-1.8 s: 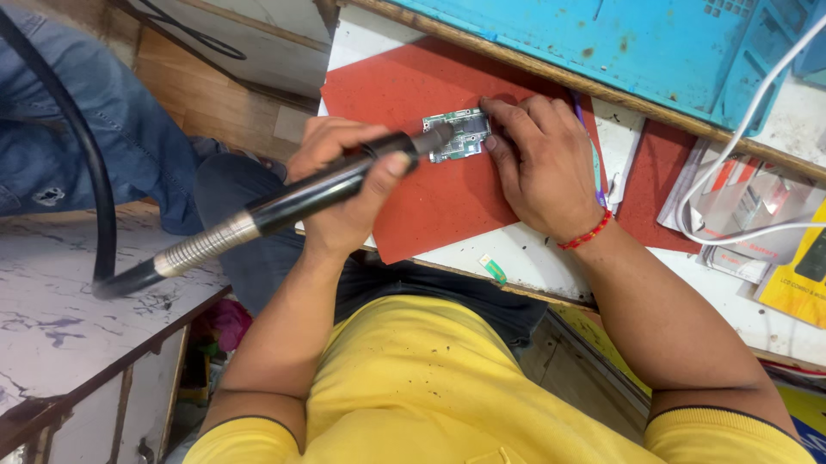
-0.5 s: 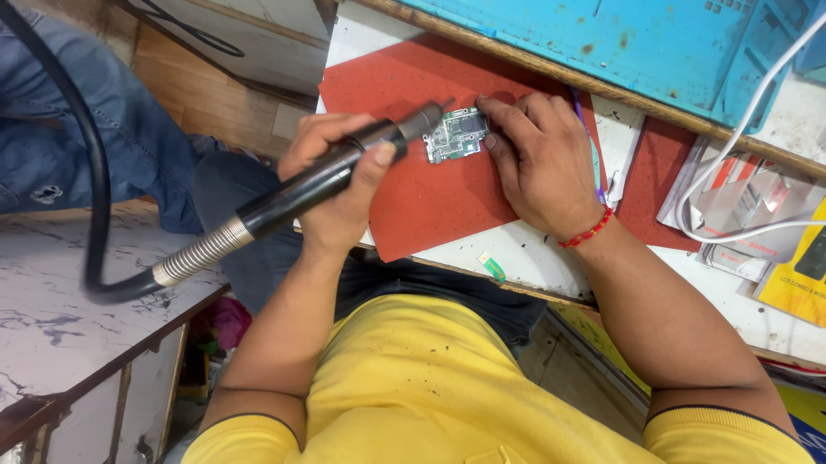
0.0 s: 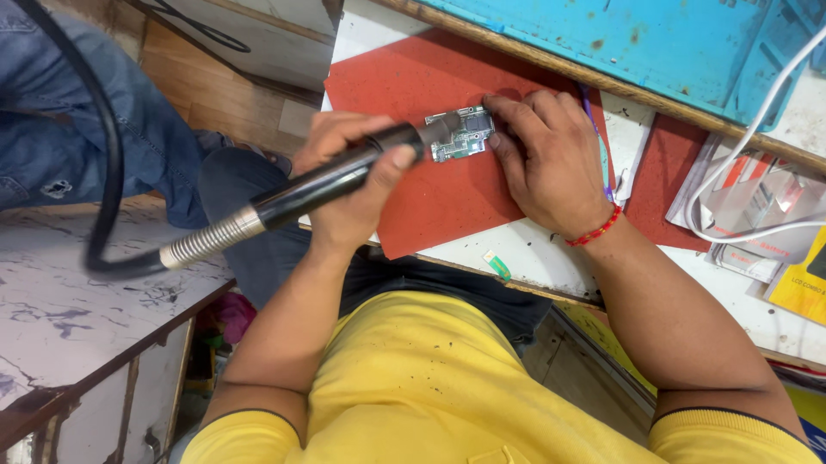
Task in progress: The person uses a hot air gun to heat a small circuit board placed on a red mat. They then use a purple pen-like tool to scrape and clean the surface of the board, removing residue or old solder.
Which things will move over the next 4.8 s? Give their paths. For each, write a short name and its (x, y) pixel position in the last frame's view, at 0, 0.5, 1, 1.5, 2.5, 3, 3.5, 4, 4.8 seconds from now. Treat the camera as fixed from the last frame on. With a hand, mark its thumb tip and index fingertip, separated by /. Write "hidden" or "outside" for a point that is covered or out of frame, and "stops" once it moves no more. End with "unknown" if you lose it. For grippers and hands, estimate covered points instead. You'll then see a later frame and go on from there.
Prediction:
left hand: (404, 154)/(380, 126) (396, 151)/(377, 129) (392, 145)/(368, 124) (390, 145)/(370, 124) (410, 159)/(388, 134) (413, 165)/(394, 139) (414, 159)/(394, 135) (417, 159)/(399, 137) (401, 161)/(383, 138)
right hand: (494, 135)/(488, 100) (491, 140)/(488, 105) (493, 136)/(495, 105) (508, 127)/(493, 96) (500, 131)/(488, 96) stops

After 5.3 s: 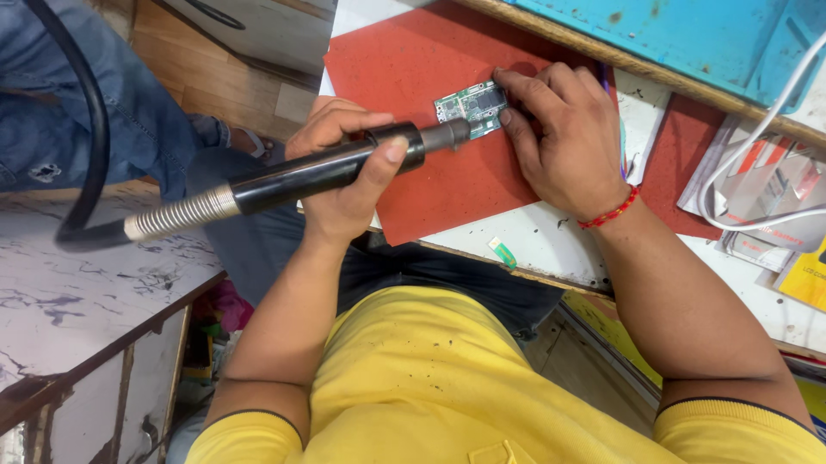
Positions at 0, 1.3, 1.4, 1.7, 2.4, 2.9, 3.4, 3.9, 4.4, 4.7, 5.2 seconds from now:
black hot air gun: (299, 179) (310, 176) (321, 181) (324, 185) (301, 173) (312, 185) (299, 166) (307, 171) (296, 169) (325, 185) (321, 180)
small green circuit board: (470, 111) (473, 107) (471, 108) (472, 105) (475, 115) (483, 131) (471, 113) (469, 117) (472, 109) (480, 104) (481, 102)
left hand: (406, 144)/(391, 124) (416, 135)/(387, 106) (422, 142)/(389, 107) (437, 169)/(411, 130) (411, 137)/(390, 110) (407, 134)/(388, 114) (390, 118)/(369, 99) (401, 122)/(375, 100) (376, 114)/(352, 89) (428, 163)/(408, 130) (422, 157)/(401, 124)
right hand: (508, 113)/(500, 76) (507, 110)/(504, 72) (507, 112)/(501, 70) (509, 113)/(503, 75) (506, 117)/(502, 76) (513, 131)/(507, 86) (505, 125)/(503, 84) (502, 125)/(498, 84) (509, 116)/(505, 78) stops

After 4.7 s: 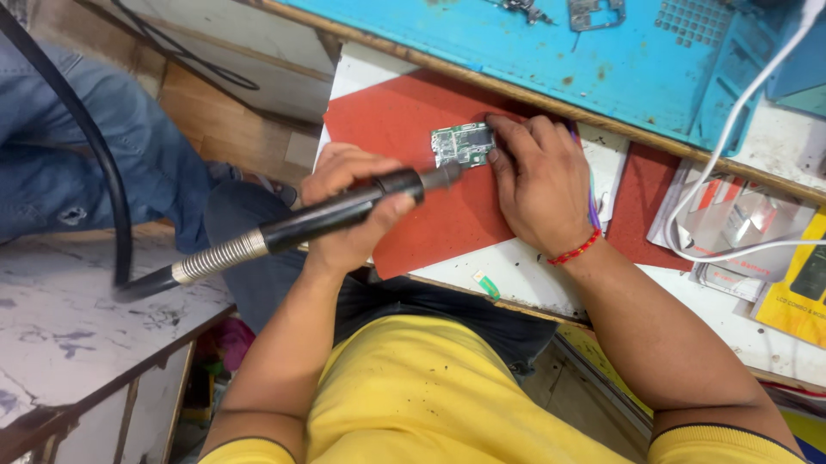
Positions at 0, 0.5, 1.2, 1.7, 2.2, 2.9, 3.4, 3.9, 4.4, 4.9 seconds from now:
black hot air gun: (323, 219) (320, 215) (303, 210) (308, 206) (287, 212) (291, 212) (285, 214) (294, 214) (304, 213) (307, 216)
small green circuit board: (463, 146) (465, 144) (466, 144) (466, 144) (463, 144) (464, 145) (465, 145) (463, 148) (456, 157) (449, 161)
left hand: (415, 199)/(397, 170) (411, 193)/(392, 164) (386, 170)/(366, 152) (391, 167)/(368, 147) (357, 173)/(346, 151) (368, 169)/(351, 149) (359, 163)/(341, 143) (376, 172)/(352, 153) (380, 170)/(357, 146) (392, 186)/(371, 160)
right hand: (493, 152)/(489, 118) (496, 154)/(491, 119) (496, 153)/(491, 119) (497, 152)/(493, 118) (492, 153)/(488, 118) (493, 153)/(489, 119) (493, 153)/(489, 119) (491, 155)/(487, 121) (486, 162)/(480, 131) (482, 165)/(474, 135)

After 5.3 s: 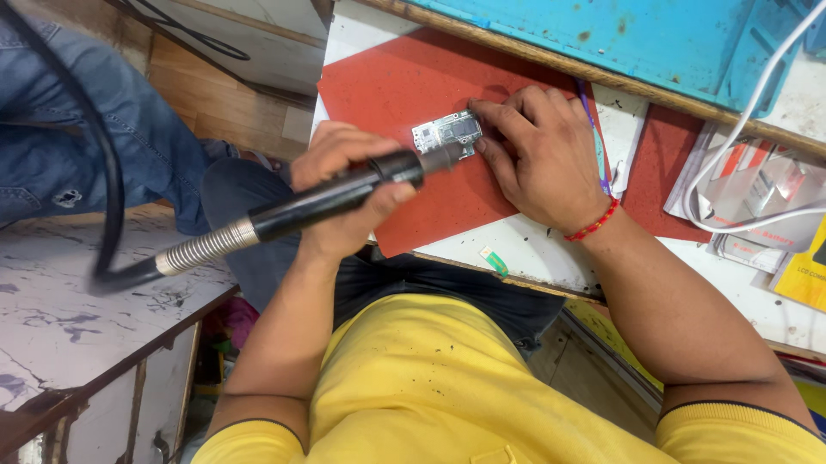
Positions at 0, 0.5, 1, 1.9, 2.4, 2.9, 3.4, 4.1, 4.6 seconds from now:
black hot air gun: (315, 205) (309, 202) (319, 203) (294, 195) (299, 194) (304, 202) (307, 196) (315, 205) (311, 201)
small green circuit board: (447, 137) (448, 137) (451, 135) (457, 129) (454, 129) (458, 122) (456, 129) (453, 132) (449, 136)
left hand: (419, 190)/(398, 155) (412, 181)/(390, 148) (423, 190)/(400, 154) (378, 152)/(354, 124) (390, 149)/(363, 125) (390, 157)/(369, 132) (391, 154)/(363, 127) (415, 198)/(397, 159) (412, 188)/(396, 154)
right hand: (482, 142)/(474, 107) (484, 145)/(472, 105) (487, 143)/(474, 107) (489, 135)/(486, 103) (485, 137)/(483, 104) (489, 131)/(488, 99) (488, 134)/(484, 100) (487, 138)/(482, 107) (485, 142)/(476, 111)

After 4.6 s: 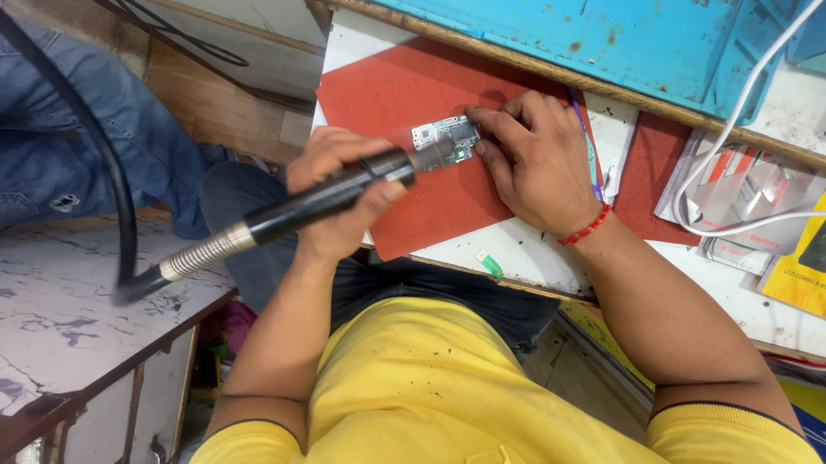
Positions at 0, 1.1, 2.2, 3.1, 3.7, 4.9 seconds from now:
left hand: (409, 193)/(394, 159) (402, 172)/(375, 144) (393, 164)/(371, 135) (421, 203)/(397, 156) (377, 159)/(354, 129) (419, 192)/(391, 149)
right hand: (481, 147)/(472, 116) (477, 144)/(476, 110) (482, 139)/(482, 105) stops

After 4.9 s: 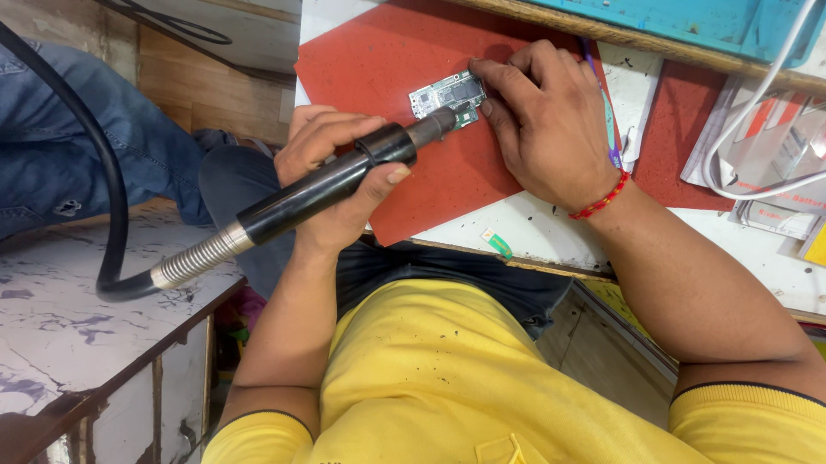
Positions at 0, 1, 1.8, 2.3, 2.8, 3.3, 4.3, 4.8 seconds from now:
left hand: (415, 174)/(382, 128) (417, 177)/(386, 127) (411, 185)/(380, 130) (383, 157)/(354, 120) (405, 172)/(378, 130) (400, 171)/(378, 133) (404, 184)/(380, 144) (401, 173)/(375, 136)
right hand: (486, 105)/(481, 74) (484, 106)/(479, 74) (481, 116)/(477, 83) (484, 118)/(482, 80) (486, 113)/(486, 77) (475, 135)/(470, 66) (480, 124)/(479, 55) (482, 119)/(473, 67)

